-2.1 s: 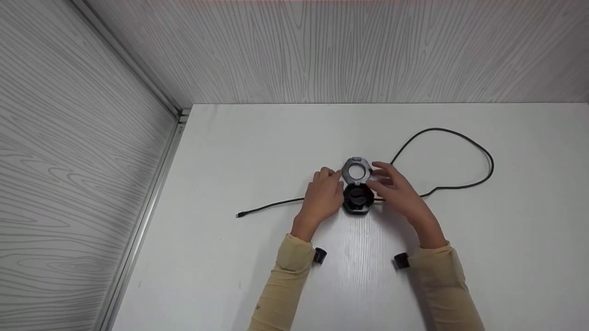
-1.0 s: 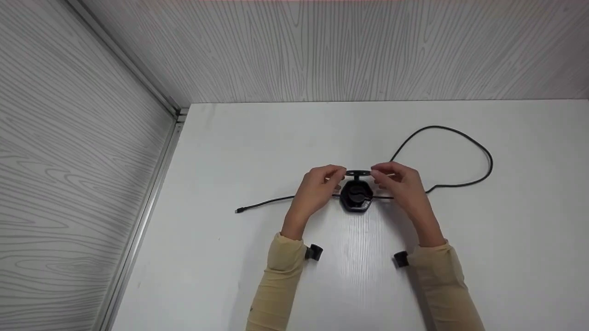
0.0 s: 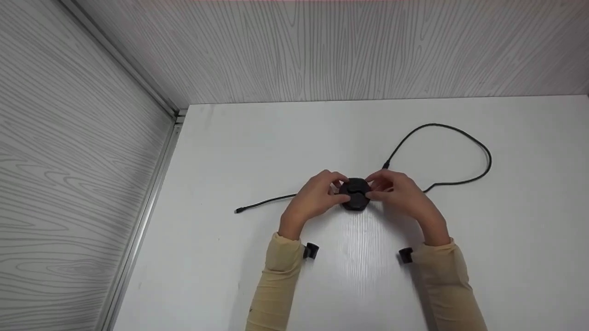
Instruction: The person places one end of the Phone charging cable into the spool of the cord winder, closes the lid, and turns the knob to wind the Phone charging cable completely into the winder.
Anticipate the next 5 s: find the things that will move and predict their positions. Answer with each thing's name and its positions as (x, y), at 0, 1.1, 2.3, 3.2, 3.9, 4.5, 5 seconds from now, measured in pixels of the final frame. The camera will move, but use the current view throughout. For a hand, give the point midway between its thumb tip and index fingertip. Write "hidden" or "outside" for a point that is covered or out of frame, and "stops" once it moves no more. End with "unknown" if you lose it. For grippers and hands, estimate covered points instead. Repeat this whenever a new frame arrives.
left hand: (344, 186) (346, 186) (344, 184) (337, 191) (340, 200) stops
right hand: (362, 183) (363, 184) (342, 190) (348, 190) (345, 197) (344, 199) (352, 202)

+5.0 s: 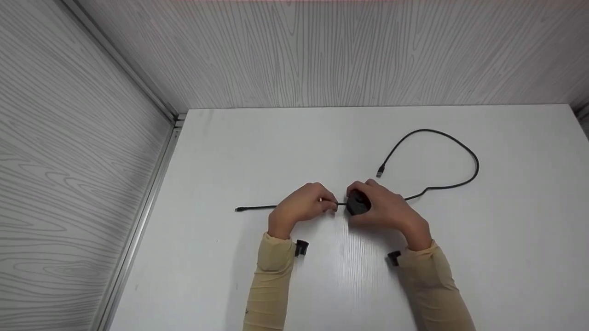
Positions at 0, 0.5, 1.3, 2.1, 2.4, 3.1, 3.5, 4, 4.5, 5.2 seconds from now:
black hexagonal cord winder: (359, 202) (370, 198) (389, 196) (403, 198) (391, 190) (372, 193) (367, 196) (370, 199) (371, 202) (396, 187)
black phone charging cable: (431, 188) (423, 193) (452, 204) (381, 198) (370, 190) (354, 192) (353, 197) (353, 198) (353, 201) (373, 186)
left hand: (333, 204) (322, 201) (312, 198) (312, 199) (303, 193) (343, 192) (347, 195) (346, 199) (346, 202) (316, 188)
right hand: (348, 204) (359, 200) (376, 197) (386, 200) (376, 190) (359, 191) (355, 194) (357, 199) (358, 202) (379, 184)

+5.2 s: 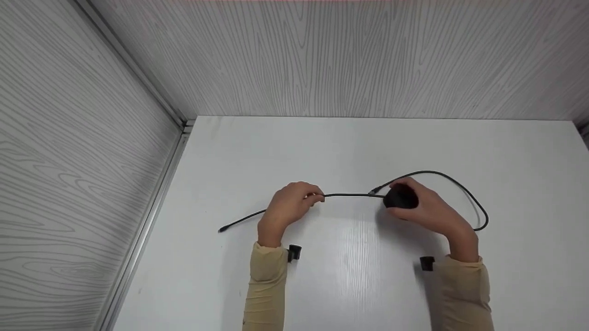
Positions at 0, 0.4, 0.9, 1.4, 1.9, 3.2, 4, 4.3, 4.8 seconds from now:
black hexagonal cord winder: (400, 198) (387, 198) (369, 207) (370, 208) (376, 211) (385, 210) (408, 191) (416, 185) (416, 181)
black phone charging cable: (377, 196) (366, 196) (354, 206) (356, 207) (359, 209) (362, 210) (380, 187) (386, 175) (388, 168)
left hand: (321, 196) (329, 198) (349, 206) (350, 210) (352, 211) (345, 210) (314, 189) (308, 180) (330, 181)
right hand: (384, 194) (373, 195) (357, 202) (358, 204) (361, 210) (368, 209) (390, 186) (398, 176) (403, 171)

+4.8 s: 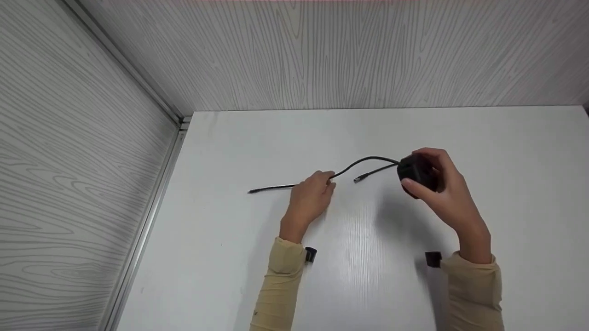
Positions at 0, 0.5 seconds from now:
left hand: (330, 175) (348, 179)

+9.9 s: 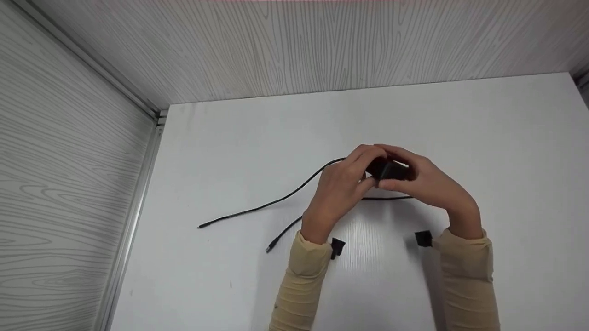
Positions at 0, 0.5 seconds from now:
black hexagonal cord winder: (387, 170) (369, 153)
black phone charging cable: (342, 159) (396, 157)
left hand: (379, 162) (361, 150)
right hand: (372, 161) (385, 160)

